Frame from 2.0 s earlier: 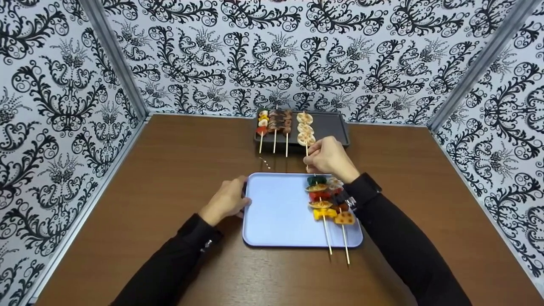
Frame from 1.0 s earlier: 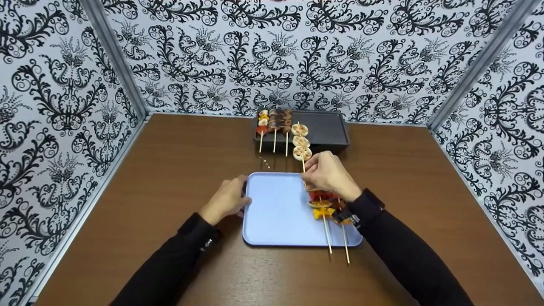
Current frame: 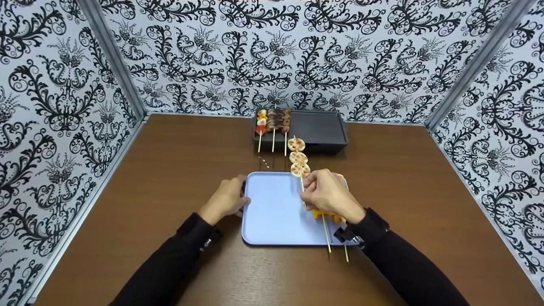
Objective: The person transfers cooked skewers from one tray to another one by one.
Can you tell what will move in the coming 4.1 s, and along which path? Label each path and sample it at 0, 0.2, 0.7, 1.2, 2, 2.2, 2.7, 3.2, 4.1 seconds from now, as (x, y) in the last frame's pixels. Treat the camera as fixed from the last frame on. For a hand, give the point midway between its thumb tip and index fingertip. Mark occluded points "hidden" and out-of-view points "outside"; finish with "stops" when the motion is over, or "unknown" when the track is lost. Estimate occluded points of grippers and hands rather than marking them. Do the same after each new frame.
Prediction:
lotus root skewer: (298, 160) (299, 162) (298, 177) (296, 191) (297, 201) stops
right hand: (306, 194) (308, 198) (308, 213) (308, 228) (303, 240) (301, 238) (326, 206) (353, 188) (351, 194)

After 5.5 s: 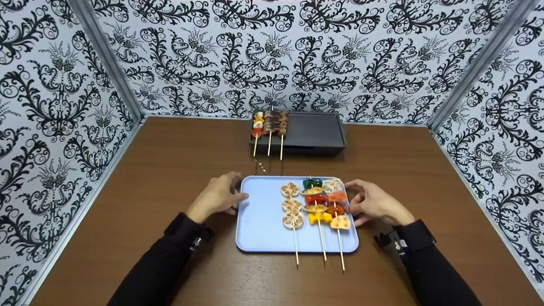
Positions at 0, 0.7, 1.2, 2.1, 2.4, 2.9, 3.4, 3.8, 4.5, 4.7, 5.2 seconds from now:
pepper and mushroom skewer: (258, 127) (258, 127) (258, 127) (258, 126) (258, 126) (257, 127) (253, 124) (245, 125) (241, 132) (241, 137) (249, 157)
left hand: (247, 188) (248, 162) (253, 150) (257, 147) (259, 147) (256, 147) (254, 147) (248, 150) (245, 160) (244, 168) (250, 190)

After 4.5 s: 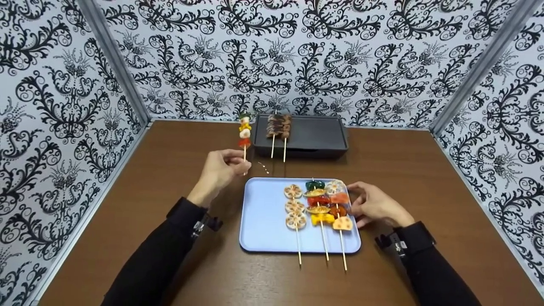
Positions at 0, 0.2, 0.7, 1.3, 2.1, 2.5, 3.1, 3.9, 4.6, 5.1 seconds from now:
pepper and mushroom skewer: (245, 134) (245, 140) (253, 158) (263, 175) (274, 194) (276, 204) stops
left hand: (249, 162) (248, 169) (253, 191) (262, 212) (271, 232) (272, 240) (278, 242) (279, 244) (274, 214) (266, 184)

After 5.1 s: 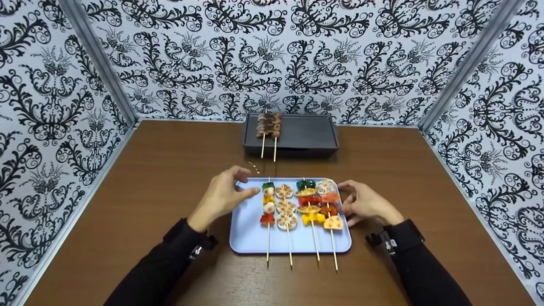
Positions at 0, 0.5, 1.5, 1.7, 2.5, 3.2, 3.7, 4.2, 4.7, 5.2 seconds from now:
left hand: (256, 184) (251, 161) (262, 139) (264, 137) (267, 139) (265, 146) (264, 149) stops

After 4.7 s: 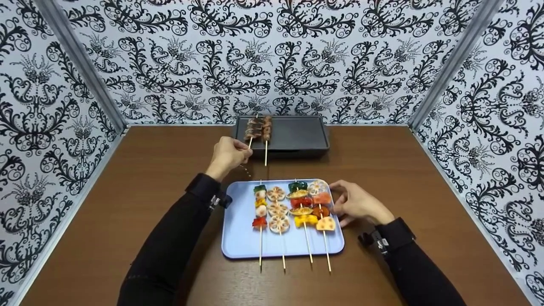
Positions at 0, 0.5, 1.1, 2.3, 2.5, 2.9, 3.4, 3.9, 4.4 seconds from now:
dark fish chunk skewer: (254, 130) (252, 128) (248, 130) (243, 145) (243, 150) (242, 158) (243, 175) (245, 191) (246, 203)
left hand: (252, 154) (251, 154) (248, 159) (242, 181) (241, 187) (239, 198) (239, 216) (241, 233) (242, 245)

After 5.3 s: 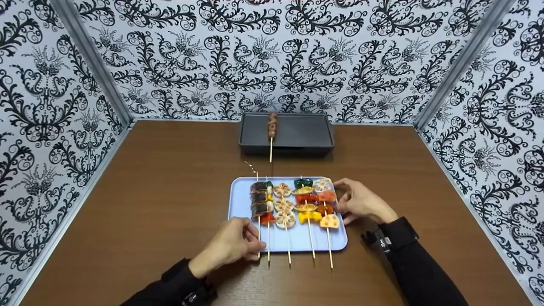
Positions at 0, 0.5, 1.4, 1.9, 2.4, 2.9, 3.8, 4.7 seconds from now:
left hand: (263, 246) (262, 244) (258, 196) (258, 169) (265, 155) (270, 149) (273, 148) (276, 156)

